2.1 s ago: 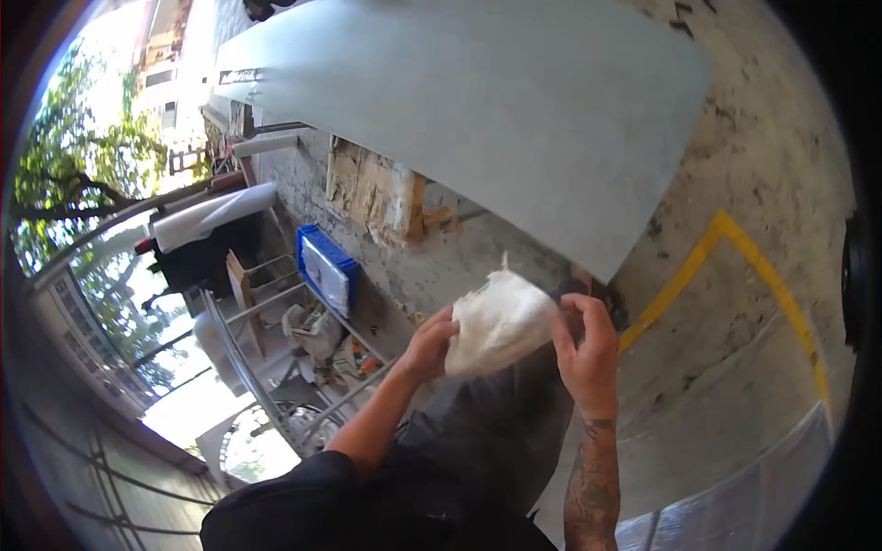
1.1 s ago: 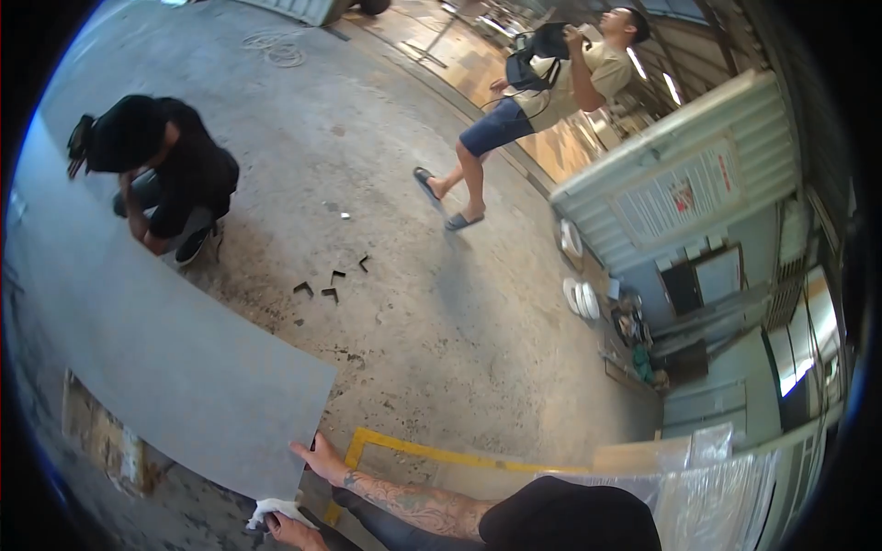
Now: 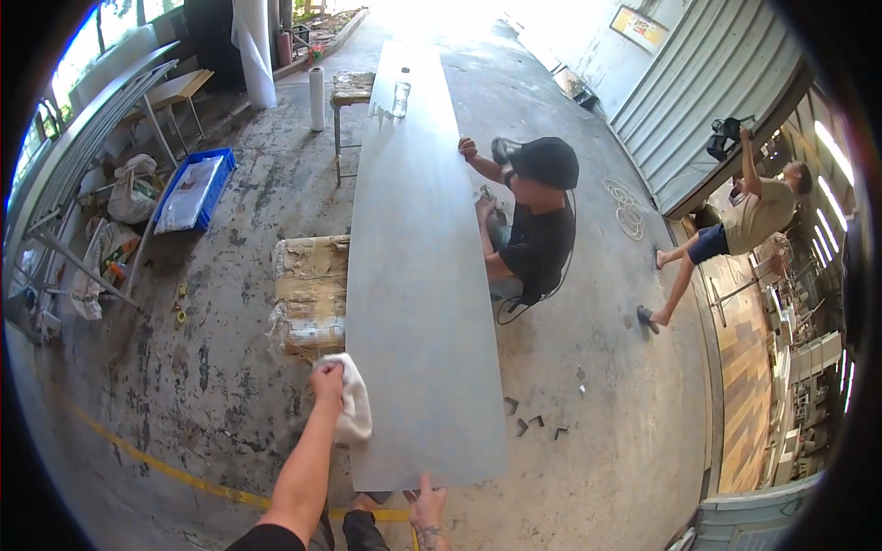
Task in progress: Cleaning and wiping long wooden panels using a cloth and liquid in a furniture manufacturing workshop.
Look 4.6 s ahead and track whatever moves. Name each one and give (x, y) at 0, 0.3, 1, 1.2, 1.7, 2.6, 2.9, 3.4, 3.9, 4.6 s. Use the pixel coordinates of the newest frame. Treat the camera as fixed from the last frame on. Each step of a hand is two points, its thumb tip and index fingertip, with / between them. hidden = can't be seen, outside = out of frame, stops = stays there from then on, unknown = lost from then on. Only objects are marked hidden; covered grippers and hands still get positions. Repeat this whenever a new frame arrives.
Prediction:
white cloth rag: (351, 399) (357, 476) (348, 485) (324, 415) (342, 436) (325, 432) (339, 385) (332, 339) (345, 291) (348, 319)
left hand: (338, 364)/(339, 366) (346, 446)/(345, 446) (335, 458)/(337, 458) (322, 351)/(330, 357) (335, 405)/(338, 405) (328, 445)/(328, 433) (335, 371)/(333, 379) (331, 308)/(330, 315) (352, 247)/(351, 250) (344, 303)/(345, 306)
right hand: (425, 472)/(431, 472) (427, 475)/(430, 474) (434, 476)/(439, 469) (428, 477)/(438, 470) (429, 473)/(434, 466) (416, 476)/(427, 471) (421, 476)/(428, 474) (418, 477)/(424, 476) (394, 349)/(397, 345) (389, 318)/(392, 314)

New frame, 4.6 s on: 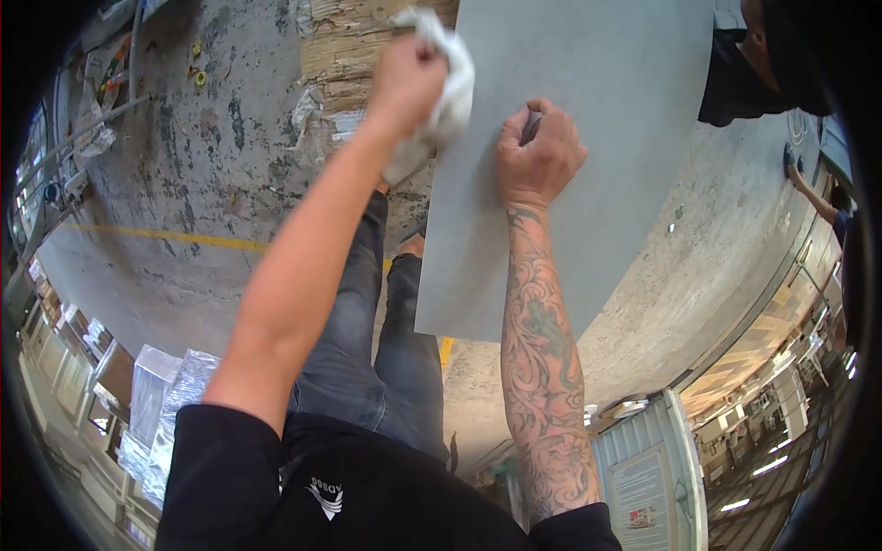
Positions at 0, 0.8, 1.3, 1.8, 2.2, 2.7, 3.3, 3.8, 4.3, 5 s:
white cloth rag: (444, 90) (415, 218) (410, 283) (417, 128) (441, 133) (438, 89) (441, 162) (440, 188) (445, 100) (421, 268)
left hand: (441, 62)/(442, 64) (422, 236)/(420, 237) (425, 299)/(418, 305) (455, 62)/(451, 57) (440, 133)/(440, 141) (420, 67)/(415, 75) (443, 154)/(438, 160) (435, 175)/(430, 180) (448, 95)/(445, 101) (420, 282)/(416, 285)
right hand: (523, 112)/(530, 107) (539, 93)/(551, 83) (555, 67)/(570, 55) (535, 90)/(549, 83) (531, 100)/(540, 95) (497, 107)/(507, 100) (526, 112)/(536, 105) (524, 117)/(533, 108) (522, 116)/(532, 107) (534, 102)/(544, 94)

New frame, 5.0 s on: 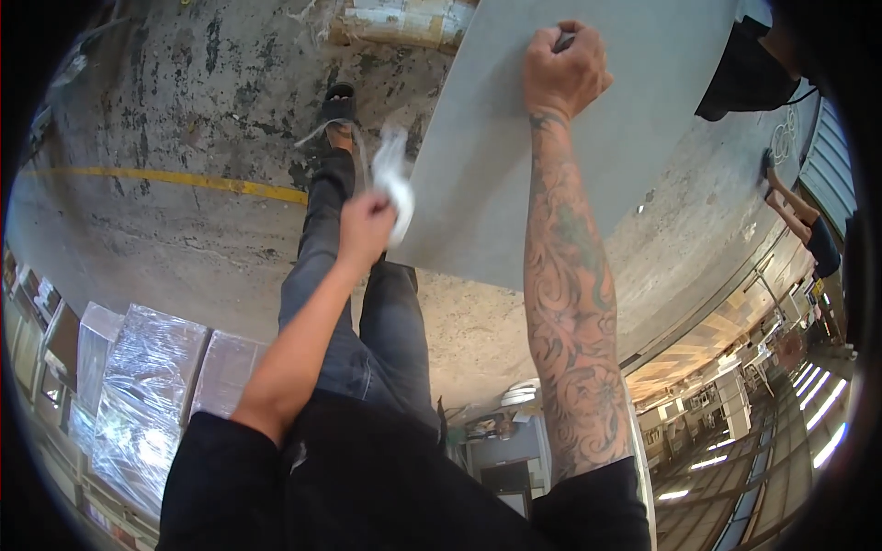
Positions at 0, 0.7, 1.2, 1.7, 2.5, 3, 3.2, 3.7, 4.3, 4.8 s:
white cloth rag: (394, 190) (401, 223) (402, 232) (392, 246) (445, 98) outside (449, 65) (477, 22) outside outside
left hand: (392, 205)/(387, 209) (397, 201)/(394, 202) (398, 201)/(400, 190) (388, 227)/(391, 211) (445, 51)/(441, 50) outside (455, 45)/(453, 48) outside/(477, 3) outside outside
right hand: (552, 29)/(563, 26) (562, 24)/(573, 22) (564, 20)/(576, 16) (561, 21)/(571, 18) (547, 23)/(555, 20) (524, 22)/(534, 19) (545, 41)/(555, 38) (551, 59)/(560, 54) (538, 58)/(549, 53) (537, 38)/(546, 29)

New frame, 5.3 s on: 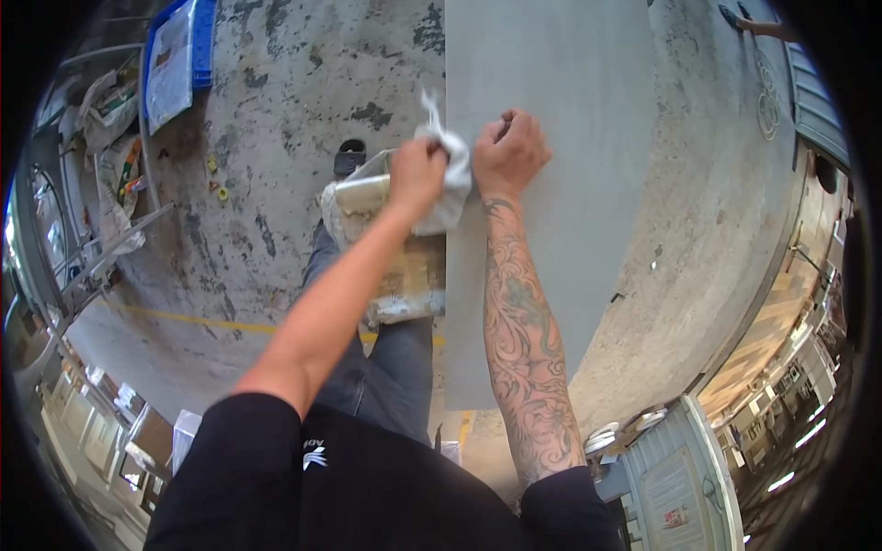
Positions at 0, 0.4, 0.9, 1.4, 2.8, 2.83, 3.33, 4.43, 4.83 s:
white cloth rag: (449, 179) (461, 95) (462, 43) (434, 17) (438, 154) (439, 149) (426, 133) (337, 97) (327, 156)
left hand: (445, 146)/(442, 145) (453, 55)/(448, 58) (449, 20)/(449, 25) outside (434, 149)/(432, 158) (431, 129)/(430, 139) (432, 98)/(433, 103) (298, 17)/outside (343, 119)/(336, 112)
right hand: (501, 123)/(508, 116) (513, 102)/(522, 94) (511, 105)/(521, 97) (507, 92)/(516, 84) (506, 80)/(512, 76) (508, 81)/(514, 77) (530, 84)/(530, 79) (511, 91)/(516, 88) (502, 92)/(504, 89)

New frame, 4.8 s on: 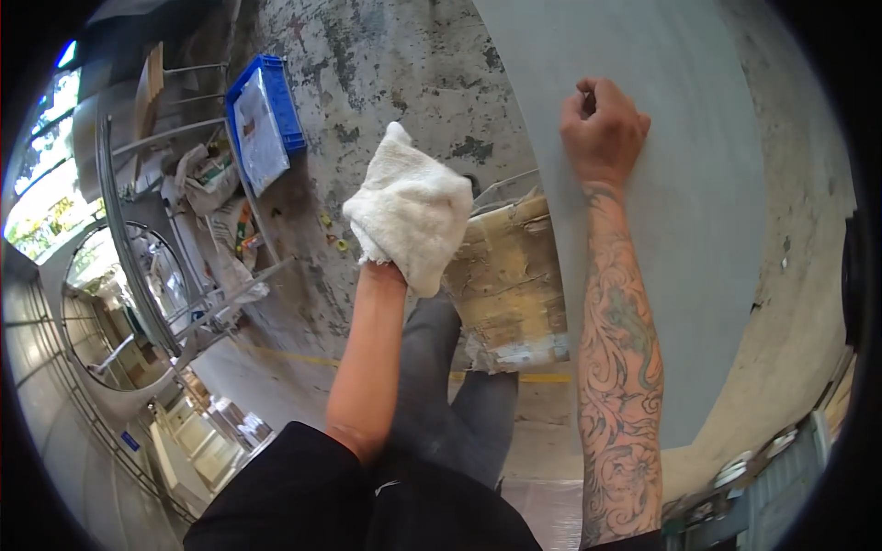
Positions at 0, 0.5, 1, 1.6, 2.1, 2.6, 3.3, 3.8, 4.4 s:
white cloth rag: (408, 209) (498, 124) (496, 96) outside outside outside outside outside outside
left hand: (414, 167)/(406, 161) (492, 110)/(508, 95) (511, 81)/(512, 77) outside outside outside outside unknown
right hand: (577, 95)/(577, 91) (581, 104)/(581, 97) (578, 109)/(579, 100) (585, 136)/(586, 126) (594, 136)/(595, 120) (590, 134)/(591, 120) unknown

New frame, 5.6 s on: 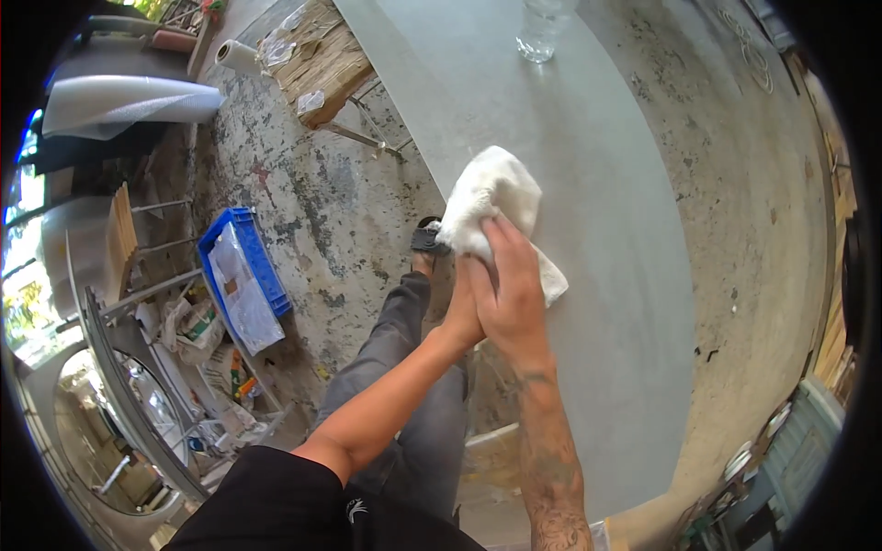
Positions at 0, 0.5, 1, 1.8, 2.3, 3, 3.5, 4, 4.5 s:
white cloth rag: (499, 214) (466, 142) (444, 115) (446, 129) (439, 141) (425, 42) (446, 42) (431, 45) (452, 148)
left hand: (507, 281)/(491, 245) (341, 176)/(336, 155) (317, 34)/(309, 23) (318, 35)/(311, 24) (322, 35)/(311, 24) (321, 36)/(310, 25) (335, 33)/(333, 25) (326, 37)/(318, 25) (328, 40)/(316, 28)
right hand: (475, 263)/(489, 225) (426, 161)/(431, 122) (424, 122)/(429, 105) (425, 138)/(421, 134) (423, 137)/(421, 135) (392, 69)/(395, 69) (404, 71)/(409, 69) (381, 54)/(388, 53) (431, 152)/(435, 149)

